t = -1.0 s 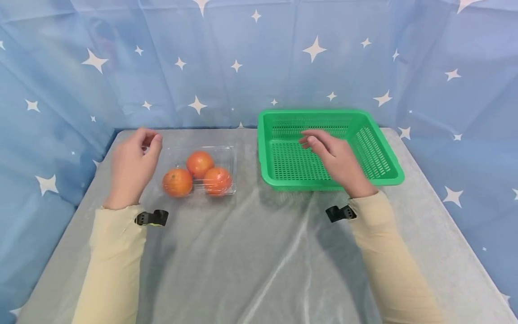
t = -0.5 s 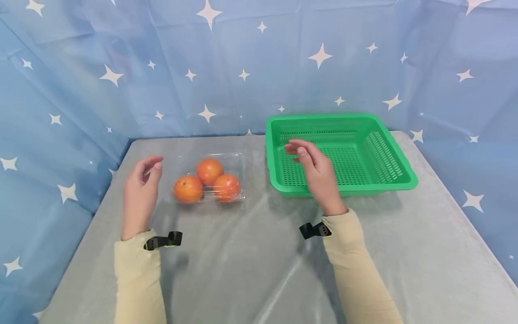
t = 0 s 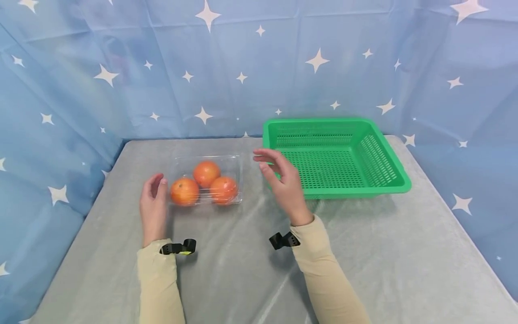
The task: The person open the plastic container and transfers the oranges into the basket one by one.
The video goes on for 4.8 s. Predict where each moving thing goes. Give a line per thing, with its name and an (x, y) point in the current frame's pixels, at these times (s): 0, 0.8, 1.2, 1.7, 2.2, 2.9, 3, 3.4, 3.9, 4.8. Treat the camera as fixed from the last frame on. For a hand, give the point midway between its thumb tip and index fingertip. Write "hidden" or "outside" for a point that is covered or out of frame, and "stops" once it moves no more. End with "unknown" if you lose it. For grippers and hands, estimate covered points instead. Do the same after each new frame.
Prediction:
left hand: (168, 176) (167, 185) (174, 187) (179, 192) stops
right hand: (265, 158) (232, 175) (241, 177) (239, 181) (237, 185) stops

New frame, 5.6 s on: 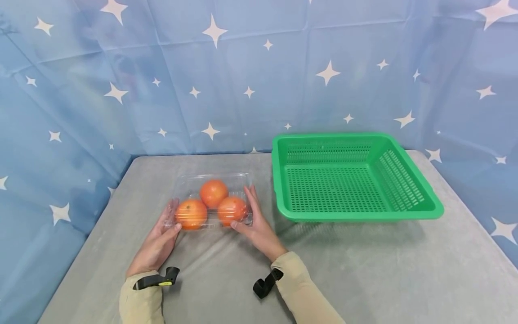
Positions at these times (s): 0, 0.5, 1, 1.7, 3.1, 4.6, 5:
left hand: (183, 212) (181, 209) (181, 205) (181, 207) (183, 208) (178, 203) (171, 200)

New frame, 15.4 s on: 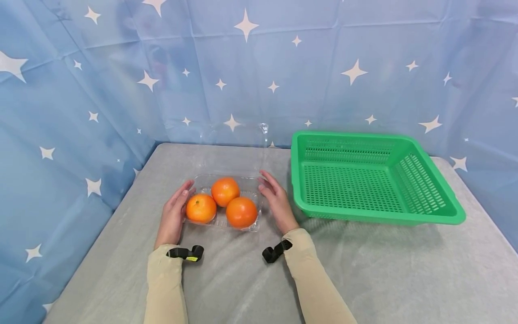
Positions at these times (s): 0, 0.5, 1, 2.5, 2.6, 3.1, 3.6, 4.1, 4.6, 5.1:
right hand: (267, 178) (267, 178) (269, 178) (271, 179) (269, 179) (253, 182) (244, 198) (241, 200) (242, 204) (241, 206)

